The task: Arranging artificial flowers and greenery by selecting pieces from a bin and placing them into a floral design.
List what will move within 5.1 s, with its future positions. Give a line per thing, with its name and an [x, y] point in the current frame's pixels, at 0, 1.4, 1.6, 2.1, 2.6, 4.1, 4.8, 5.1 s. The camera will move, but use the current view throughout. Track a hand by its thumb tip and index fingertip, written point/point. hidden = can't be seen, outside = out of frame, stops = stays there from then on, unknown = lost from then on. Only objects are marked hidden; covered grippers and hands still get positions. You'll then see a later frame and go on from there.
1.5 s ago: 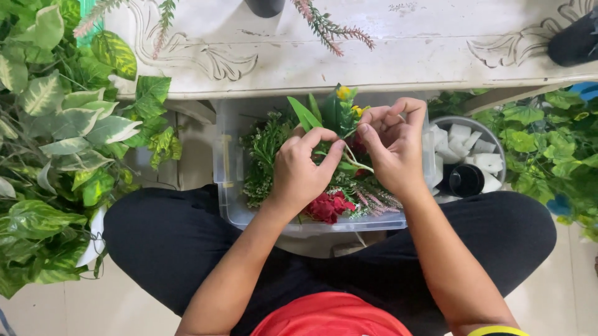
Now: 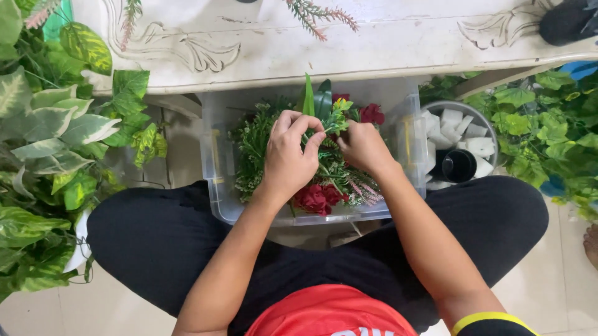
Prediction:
artificial leafy stem with small yellow flowers: [324, 112] [321, 112] [316, 108] [332, 123] [321, 116] stops
left hand: [323, 135]/[321, 134] [308, 126]/[307, 127] [308, 122]/[310, 123] [328, 138]/[332, 138] [321, 131]/[325, 130] [325, 129]/[329, 127] [331, 131]/[332, 128] [333, 136]/[334, 130]
right hand: [341, 140]/[348, 140] [342, 127]/[339, 117] [373, 104]/[368, 94] [385, 106]/[372, 100] [349, 140]/[350, 117] [355, 130]/[347, 123] [351, 132]/[344, 128] [347, 136]/[343, 132]

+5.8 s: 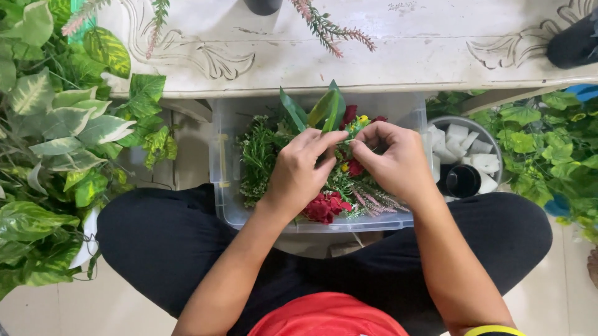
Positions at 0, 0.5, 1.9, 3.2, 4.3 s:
artificial leafy stem with small yellow flowers: [333, 123] [334, 120] [360, 127] [428, 59] [455, 52]
left hand: [328, 147]/[347, 136] [333, 143]/[345, 132] [342, 143]/[357, 130] [429, 155]/[429, 123] [425, 153]/[417, 121]
right hand: [356, 146]/[357, 148] [349, 147]/[350, 148] [355, 167]/[352, 170] [389, 121]/[381, 118] [395, 117]/[392, 115]

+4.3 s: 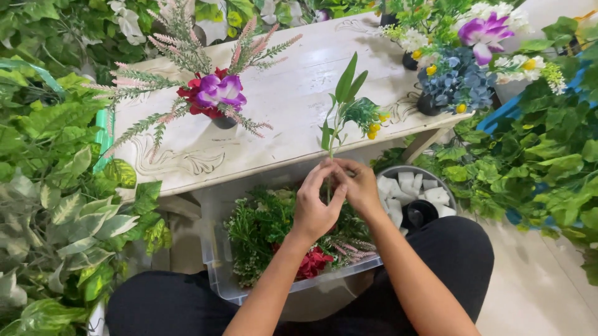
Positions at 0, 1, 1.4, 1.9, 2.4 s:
artificial leafy stem with small yellow flowers: [344, 114] [317, 113] stops
left hand: [344, 184]/[335, 164] [346, 167]/[333, 148] [351, 186]/[325, 157] [394, 210]/[377, 188] [428, 223]/[407, 194]
right hand: [332, 166]/[332, 165] [332, 162]/[337, 150] [339, 175]/[345, 162] [386, 205]/[395, 198] [415, 225]/[432, 236]

